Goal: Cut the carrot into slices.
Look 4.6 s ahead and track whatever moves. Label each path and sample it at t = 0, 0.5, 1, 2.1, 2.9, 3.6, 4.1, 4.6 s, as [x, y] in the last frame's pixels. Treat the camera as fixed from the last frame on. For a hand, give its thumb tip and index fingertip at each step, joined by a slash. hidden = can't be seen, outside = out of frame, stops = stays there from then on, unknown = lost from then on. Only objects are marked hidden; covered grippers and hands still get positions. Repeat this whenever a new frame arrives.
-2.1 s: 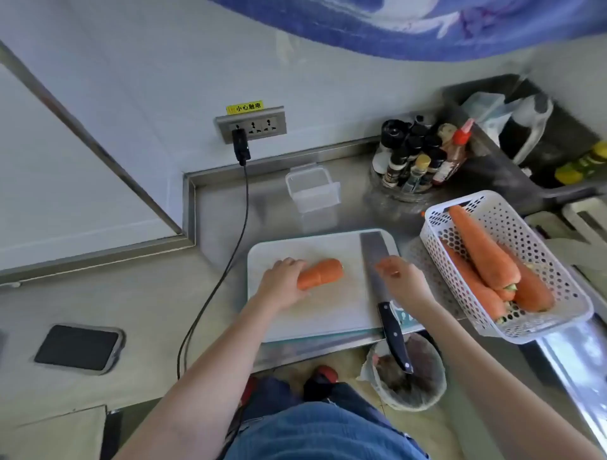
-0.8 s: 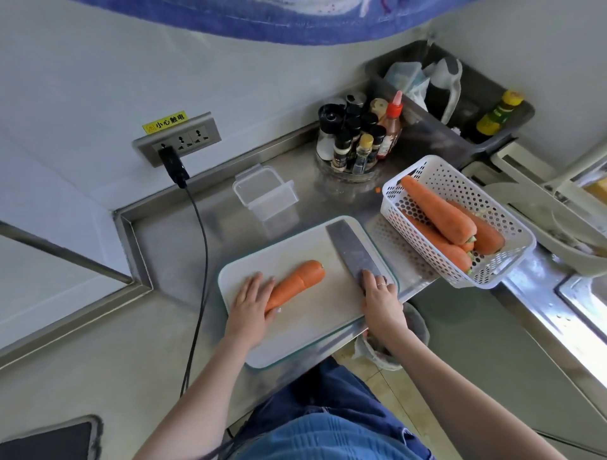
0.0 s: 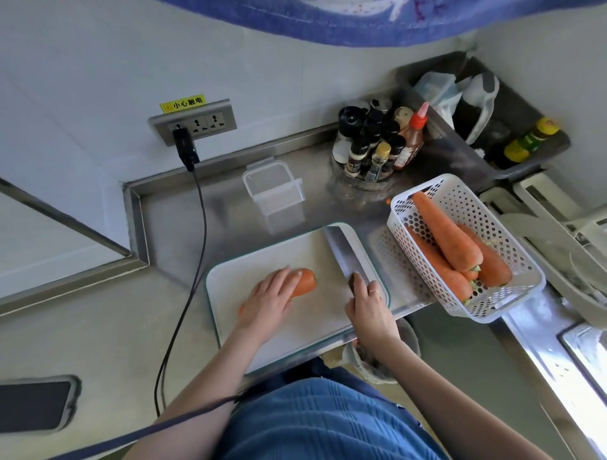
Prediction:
halved orange carrot: [289, 287] [298, 282] [304, 277] [276, 299] [288, 290] [298, 282] stops
black-handled kitchen knife: [348, 266] [353, 271] [319, 272] [312, 268] [339, 288] [324, 274] [311, 273] [309, 273]
left hand: [288, 308]/[296, 274] [283, 297]/[308, 280] [299, 285]/[307, 282] [292, 300]/[308, 280] [348, 295]/[341, 288] [291, 315]/[301, 284] [297, 285]/[308, 275] [295, 285]/[306, 276]
right hand: [351, 299]/[355, 276] [359, 289]/[361, 291] [328, 295]/[332, 291] [334, 304]/[325, 284] [359, 306]/[361, 288] [336, 299]/[340, 298] [322, 298]/[328, 292] [328, 307]/[325, 286]

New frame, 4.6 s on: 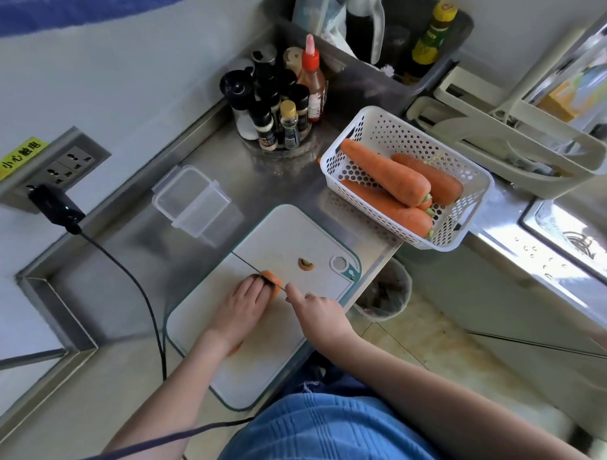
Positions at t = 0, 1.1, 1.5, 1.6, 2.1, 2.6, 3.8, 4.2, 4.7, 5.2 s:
halved orange carrot: [261, 294] [264, 295] [261, 300] [262, 299] [255, 301] hidden hidden [248, 318] [260, 296] [261, 299]
black-handled kitchen knife: [268, 281] [273, 269] [266, 276] [267, 276] [263, 276] [274, 269] [279, 282] [281, 280] [279, 263] [263, 278]
left hand: [262, 297]/[269, 281] [264, 293]/[267, 281] [265, 295]/[265, 284] [265, 295]/[265, 283] [260, 286]/[266, 280] [260, 295]/[265, 281] [283, 287]/[280, 269] [286, 279]/[277, 269] [258, 288]/[252, 288] [261, 294]/[262, 285]
right hand: [303, 302]/[291, 285] [297, 292]/[292, 283] [296, 299]/[289, 289] [296, 297]/[290, 288] [300, 299]/[286, 284] [297, 287]/[289, 270] [299, 287]/[295, 264] [303, 285]/[297, 260] [302, 284]/[302, 271] [288, 298]/[288, 289]

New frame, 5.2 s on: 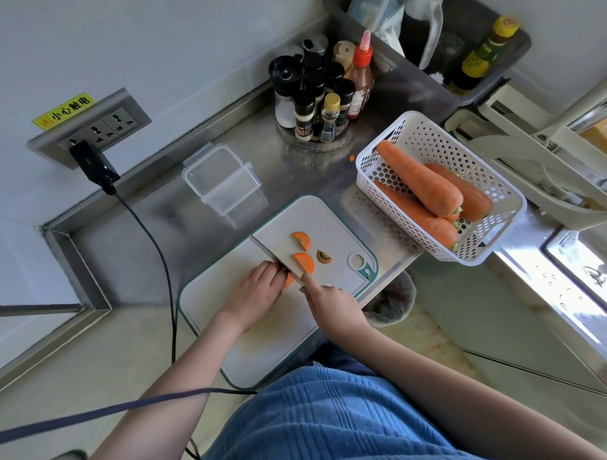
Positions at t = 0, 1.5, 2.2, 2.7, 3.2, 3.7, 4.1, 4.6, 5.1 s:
black-handled kitchen knife: [284, 266] [275, 265] [274, 268] [271, 262] [278, 264] [270, 269] [268, 268] [265, 267] [294, 264]
left hand: [279, 281]/[281, 272] [274, 282]/[277, 276] [276, 281]/[276, 279] [268, 281]/[275, 272] [267, 288]/[269, 283] [270, 285]/[269, 281] [268, 284]/[270, 280] [264, 284]/[272, 276] [267, 294]/[271, 285]
right hand: [306, 288]/[306, 279] [304, 288]/[300, 277] [311, 295]/[298, 277] [307, 285]/[293, 270] [298, 284]/[302, 277] [300, 289]/[296, 277] [302, 295]/[295, 282] [301, 291]/[287, 273] [312, 283]/[306, 267]

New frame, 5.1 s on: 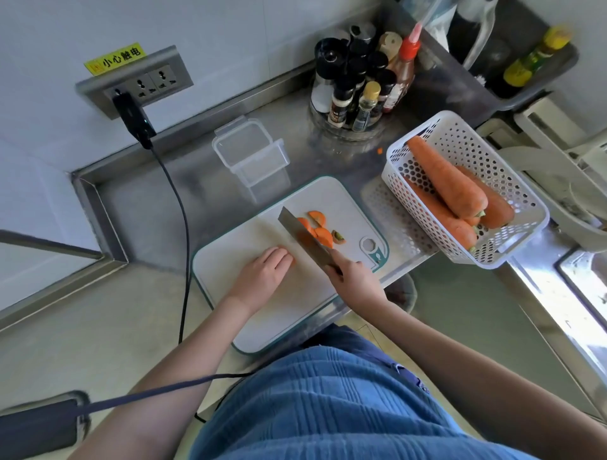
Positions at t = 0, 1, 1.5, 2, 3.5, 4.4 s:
black-handled kitchen knife: [312, 244] [284, 251] [282, 245] [298, 257] [281, 249] [272, 252]
right hand: [327, 264]/[322, 249] [317, 279]/[309, 265] [314, 269]/[306, 257] [334, 272]/[316, 242] [307, 264]/[311, 261] [304, 275]/[296, 261]

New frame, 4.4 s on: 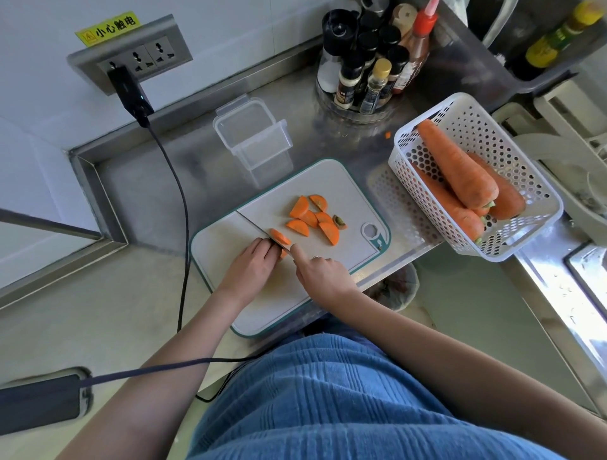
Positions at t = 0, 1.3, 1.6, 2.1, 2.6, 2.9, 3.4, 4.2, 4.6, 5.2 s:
halved orange carrot: [272, 256] [279, 245] [272, 255] [269, 259] [268, 259] [267, 260] stops
black-handled kitchen knife: [272, 238] [316, 227] [291, 233] [273, 243] [272, 242] [267, 242] [275, 242] [265, 248] [261, 241] [282, 235]
left hand: [273, 256]/[274, 251] [291, 255]/[286, 250] [273, 262]/[273, 254] [274, 251]/[268, 256] [274, 250]/[271, 253] [269, 258]/[266, 255] [265, 270]/[264, 261] [264, 266]/[263, 255] [262, 266]/[265, 258] [264, 275]/[257, 264]
right hand: [304, 262]/[296, 247] [342, 248]/[350, 250] [310, 254]/[319, 256] [295, 262]/[303, 259] [295, 262]/[302, 259] [301, 265]/[296, 259] [295, 262]/[304, 258] [298, 273]/[295, 263] [296, 266]/[287, 256] [301, 256]/[307, 260]

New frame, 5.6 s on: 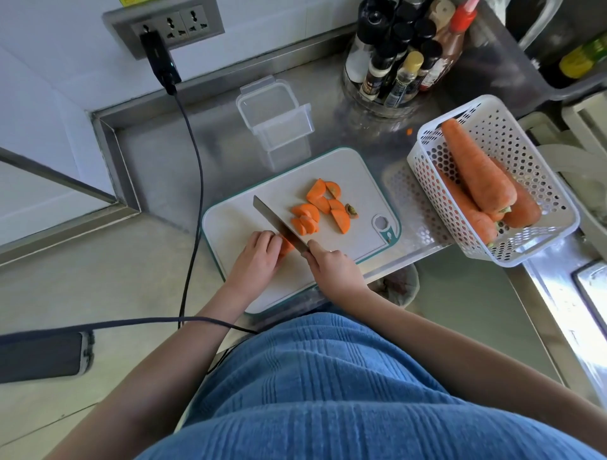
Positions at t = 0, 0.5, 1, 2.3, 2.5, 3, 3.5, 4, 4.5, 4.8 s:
halved orange carrot: [280, 248] [282, 249] [276, 249] [278, 257] [277, 256] [277, 249] [277, 252] [275, 252] [268, 255] [273, 252]
black-handled kitchen knife: [286, 230] [285, 231] [283, 224] [277, 229] [278, 228] [294, 217] [276, 233] [271, 230] [283, 218] [271, 228]
left hand: [275, 262]/[275, 246] [280, 249]/[281, 245] [273, 257]/[277, 248] [269, 271]/[274, 255] [269, 272]/[273, 256] [269, 264]/[271, 254] [267, 267]/[271, 253] [265, 270]/[270, 253] [263, 276]/[261, 262] [267, 270]/[262, 261]
right hand: [305, 251]/[313, 252] [303, 254]/[311, 254] [308, 247]/[309, 239] [296, 251]/[304, 252] [295, 249]/[304, 250] [309, 239]/[317, 240] [295, 255]/[305, 256] [293, 254]/[296, 253] [298, 239]/[304, 244] [288, 249]/[297, 250]

